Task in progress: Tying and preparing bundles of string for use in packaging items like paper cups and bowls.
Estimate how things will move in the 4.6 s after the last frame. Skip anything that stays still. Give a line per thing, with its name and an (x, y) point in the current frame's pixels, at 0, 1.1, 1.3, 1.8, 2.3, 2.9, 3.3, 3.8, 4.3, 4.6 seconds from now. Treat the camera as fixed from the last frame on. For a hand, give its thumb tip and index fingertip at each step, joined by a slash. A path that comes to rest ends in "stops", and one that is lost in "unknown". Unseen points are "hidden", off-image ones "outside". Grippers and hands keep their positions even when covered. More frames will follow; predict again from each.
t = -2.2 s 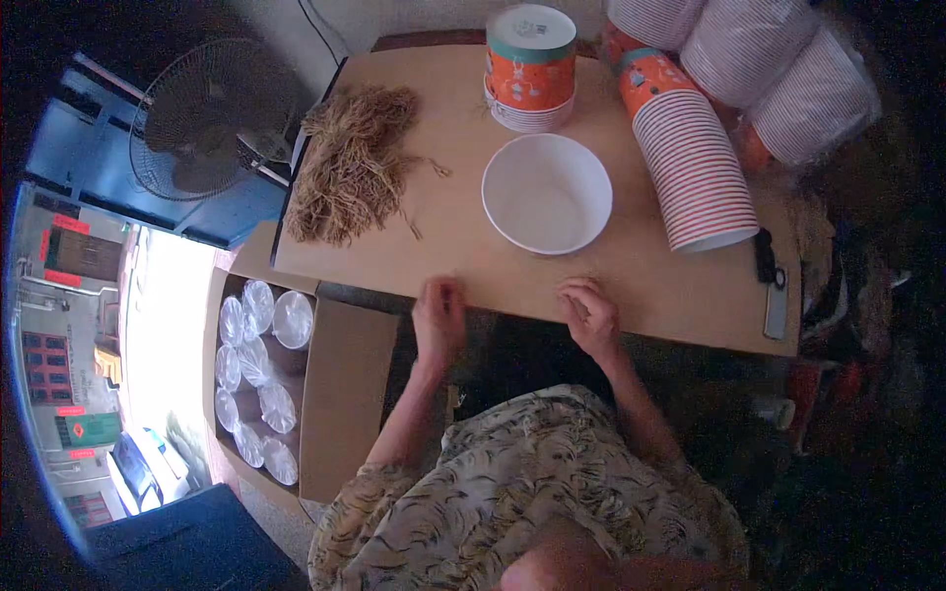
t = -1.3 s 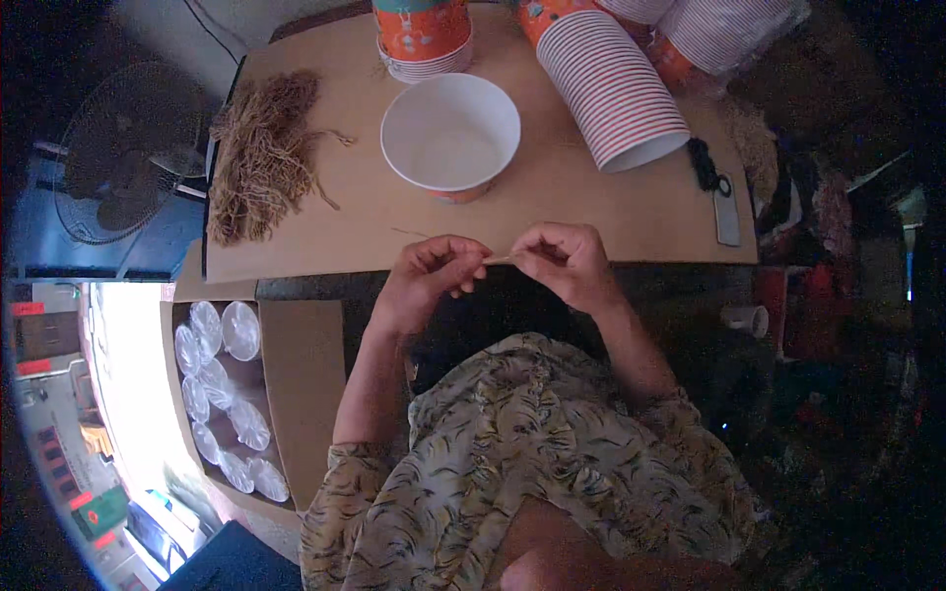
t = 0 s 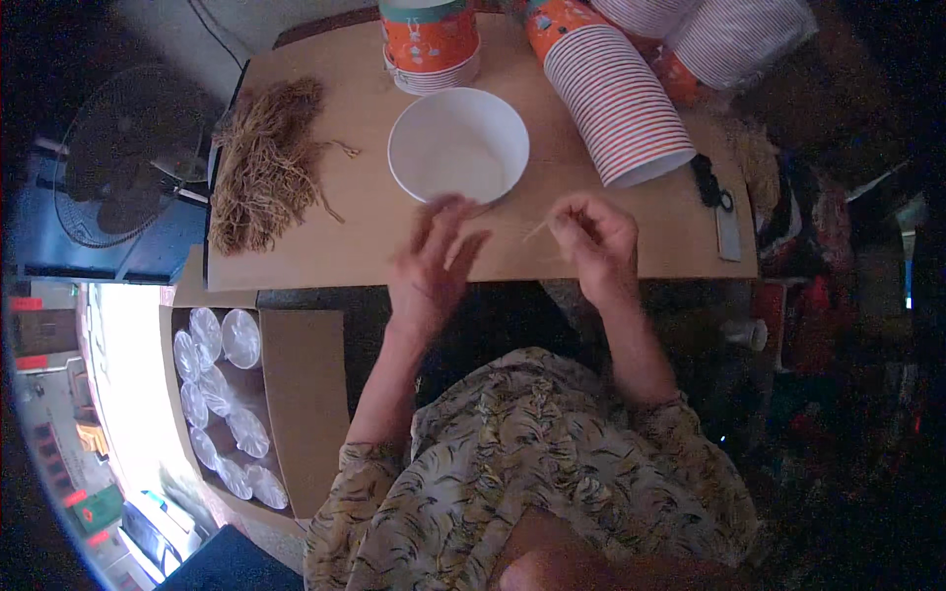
orange paper bowl with white interior: (458, 146) (474, 196) (475, 196) (474, 194) (475, 193) (474, 195) (473, 194) (472, 195) (467, 186) (460, 182)
piece of jute string: (540, 226) (509, 242) (509, 241) (510, 239) (509, 240) (516, 238) (515, 239) (517, 244) (510, 240) (501, 233)
left hand: (476, 234)/(474, 218) (476, 278)/(485, 263) (475, 279)/(485, 263) (476, 276)/(484, 260) (477, 276)/(484, 260) (476, 276)/(485, 262) (477, 277)/(484, 261) (475, 276)/(484, 262) (472, 270)/(484, 253) (467, 262)/(483, 238)
right hand: (554, 222)/(550, 219) (514, 236)/(519, 240) (514, 235)/(518, 240) (517, 231)/(522, 234) (515, 234)/(518, 237) (527, 233)/(531, 236) (524, 234)/(529, 237) (526, 235)/(532, 237) (515, 234)/(520, 230) (510, 223)/(515, 218)

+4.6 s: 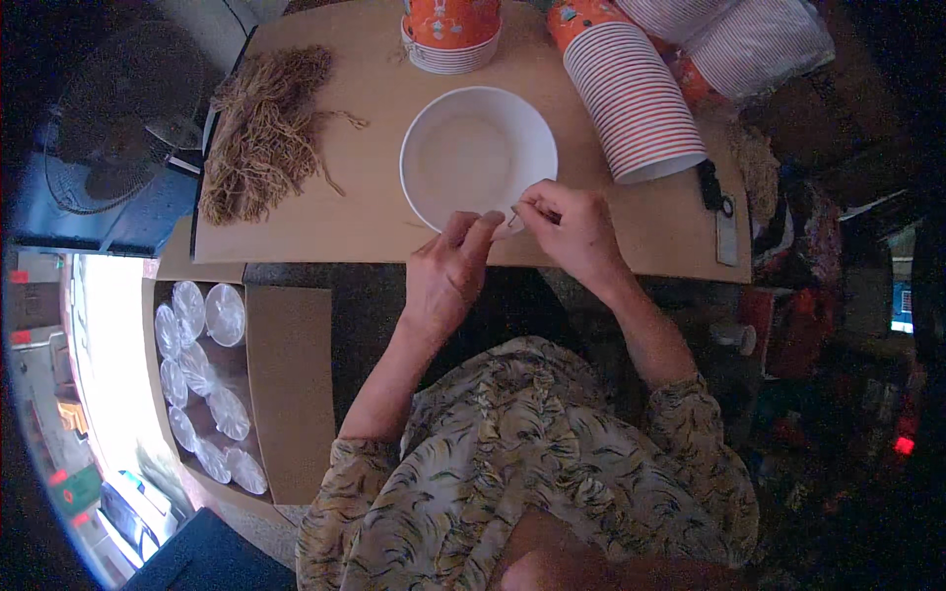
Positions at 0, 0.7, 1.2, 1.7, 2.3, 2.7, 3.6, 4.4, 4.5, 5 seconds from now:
orange paper bowl with white interior: (479, 160) (468, 154) (480, 152) (499, 154) (432, 124) (415, 122) (434, 120) stops
piece of jute string: (513, 216) (521, 196) (517, 170) (524, 159) (497, 172) (515, 184) (542, 171) (537, 169) (535, 171) (535, 161)
left hand: (476, 243)/(495, 219) (473, 235)/(496, 215) (473, 196)/(484, 183) (487, 190)/(498, 185) (452, 177)/(458, 160) (427, 188)/(432, 163) (531, 172)/(508, 197) (510, 165)/(508, 183) (514, 165)/(513, 179) (516, 144)/(520, 140)
right hand: (523, 206)/(529, 202) (527, 201)/(530, 188) (522, 191)/(511, 147) (512, 190)/(518, 168) (528, 175)/(528, 179) (566, 187)/(563, 197) (560, 166)/(537, 173) (570, 167)/(560, 172) (565, 163)/(556, 169) (560, 165)/(551, 176)

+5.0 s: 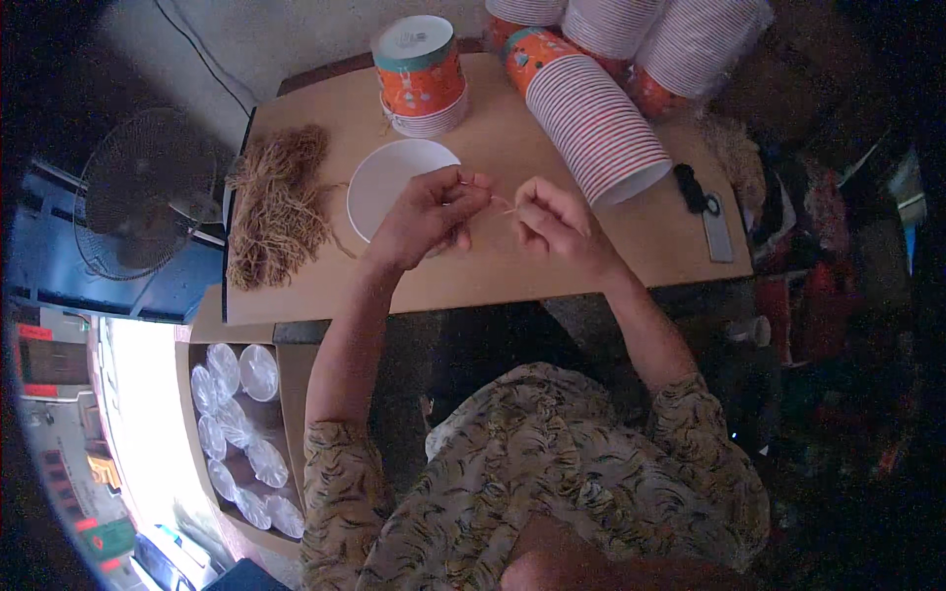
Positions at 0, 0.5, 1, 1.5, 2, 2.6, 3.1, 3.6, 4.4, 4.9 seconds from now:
piece of jute string: (504, 207) (508, 207) (512, 211) (504, 218) (491, 220) (492, 213) (496, 223) (499, 221) (491, 226) (495, 233)
left hand: (484, 196)/(490, 190) (496, 201)/(503, 196) (490, 216)/(496, 204) (487, 228)/(486, 224) (482, 228)/(479, 215) (474, 220)/(476, 221) (483, 220)/(485, 218) (489, 228)/(488, 225) (485, 234)/(486, 226) (490, 242)/(486, 237)
right hand: (524, 207)/(520, 218) (525, 211)/(524, 209) (529, 209)/(532, 209) (515, 202)/(513, 204) (499, 210)/(502, 216) (509, 213)/(504, 210) (498, 235)/(504, 222) (503, 226)/(504, 226) (500, 227)/(493, 227) (503, 222)/(494, 223)

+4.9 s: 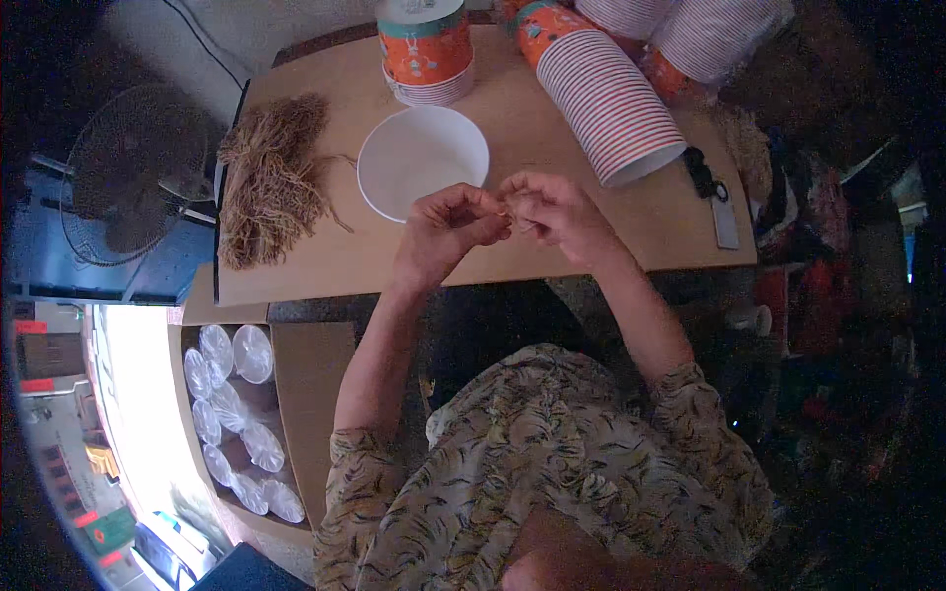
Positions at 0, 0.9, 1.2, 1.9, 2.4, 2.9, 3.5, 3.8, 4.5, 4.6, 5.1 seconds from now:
orange paper bowl with white interior: (423, 163) (423, 163) (423, 163) (423, 163) (423, 163) (430, 168) (414, 155) (395, 160) stops
piece of jute string: (506, 208) (507, 208) (508, 204) (515, 202) (528, 211) (560, 213) (529, 161) (503, 143) (470, 219) (471, 225) (476, 152)
left hand: (501, 217)/(496, 212) (493, 211)/(494, 196) (494, 210)/(494, 189) (492, 212)/(489, 188) (522, 224)/(517, 215) (476, 223)/(482, 210) (436, 210)/(432, 188) (513, 197)/(515, 186) (487, 278)/(484, 271) (478, 273)/(476, 265) (385, 243)/(385, 236)
right hand: (515, 197)/(504, 197) (516, 205)/(513, 203) (522, 199)/(517, 202) (536, 191)/(529, 189) (545, 210)/(541, 210) (620, 221)/(621, 222) (612, 193)/(586, 175) (576, 172)/(548, 156) (492, 253)/(478, 238) (487, 262)/(479, 253) (518, 171)/(515, 172)

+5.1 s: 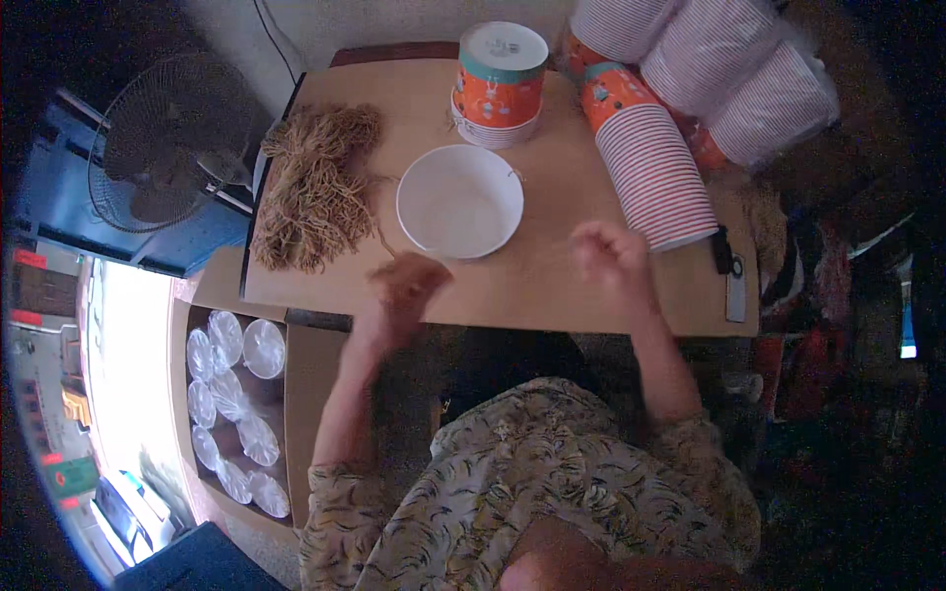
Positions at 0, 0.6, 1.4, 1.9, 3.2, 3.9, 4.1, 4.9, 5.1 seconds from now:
orange paper bowl with white interior: (460, 201) (429, 208) (444, 245) (446, 244) (446, 206) (470, 205) (477, 207) (483, 197) (487, 199)
piece of jute string: (541, 216) (460, 239) (444, 226) (448, 225) (478, 215) (465, 223) (494, 264) (493, 232) (490, 223)
left hand: (440, 283)/(441, 276) (425, 280)/(432, 267) (442, 318)/(450, 301) (443, 317)/(451, 300) (457, 264)/(458, 246) (480, 269)/(474, 257) (486, 269)/(480, 262) (482, 245)/(486, 247) (491, 250)/(498, 251)
right hand: (576, 242)/(571, 240) (464, 240)/(466, 240) (476, 279)/(481, 273) (478, 277)/(484, 272) (505, 239)/(499, 224) (494, 287)/(496, 281) (509, 271)/(511, 263) (501, 265)/(502, 259) (498, 251)/(498, 246)

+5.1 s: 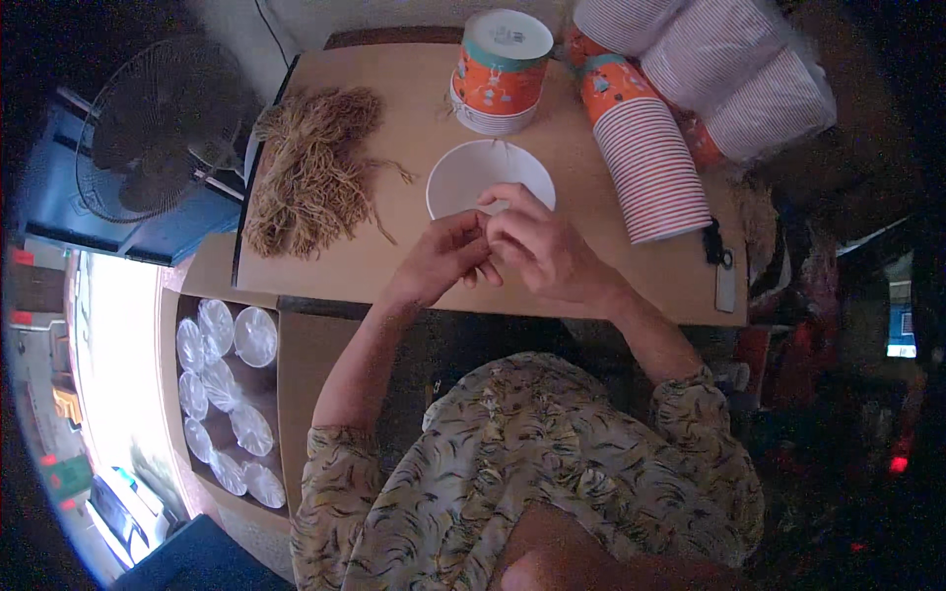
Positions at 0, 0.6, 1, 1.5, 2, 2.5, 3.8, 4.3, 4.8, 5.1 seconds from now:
orange paper bowl with white interior: (491, 186) (488, 194) (496, 200) (497, 203) (497, 203) (497, 203) (499, 209) (511, 223) stops
piece of jute string: (494, 210) (511, 247) (508, 245) (502, 231) (505, 234) (504, 229) (498, 219) (495, 224) stops
left hand: (494, 237)/(501, 238) (493, 243)/(502, 246) (488, 244)/(493, 249) (485, 243)/(487, 240) (484, 242)/(488, 240) (485, 236)/(486, 235) (484, 237)/(482, 229) (485, 236)/(484, 225) (481, 236)/(480, 232) (475, 229)/(472, 235)
right hand: (502, 239)/(502, 234) (529, 224)/(531, 230) (523, 231)/(527, 234) (516, 217)/(517, 225) (522, 228)/(527, 230) (524, 224)/(523, 224) (503, 216)/(503, 217) (498, 224)/(502, 229) (497, 223)/(501, 232) (509, 209)/(506, 210)

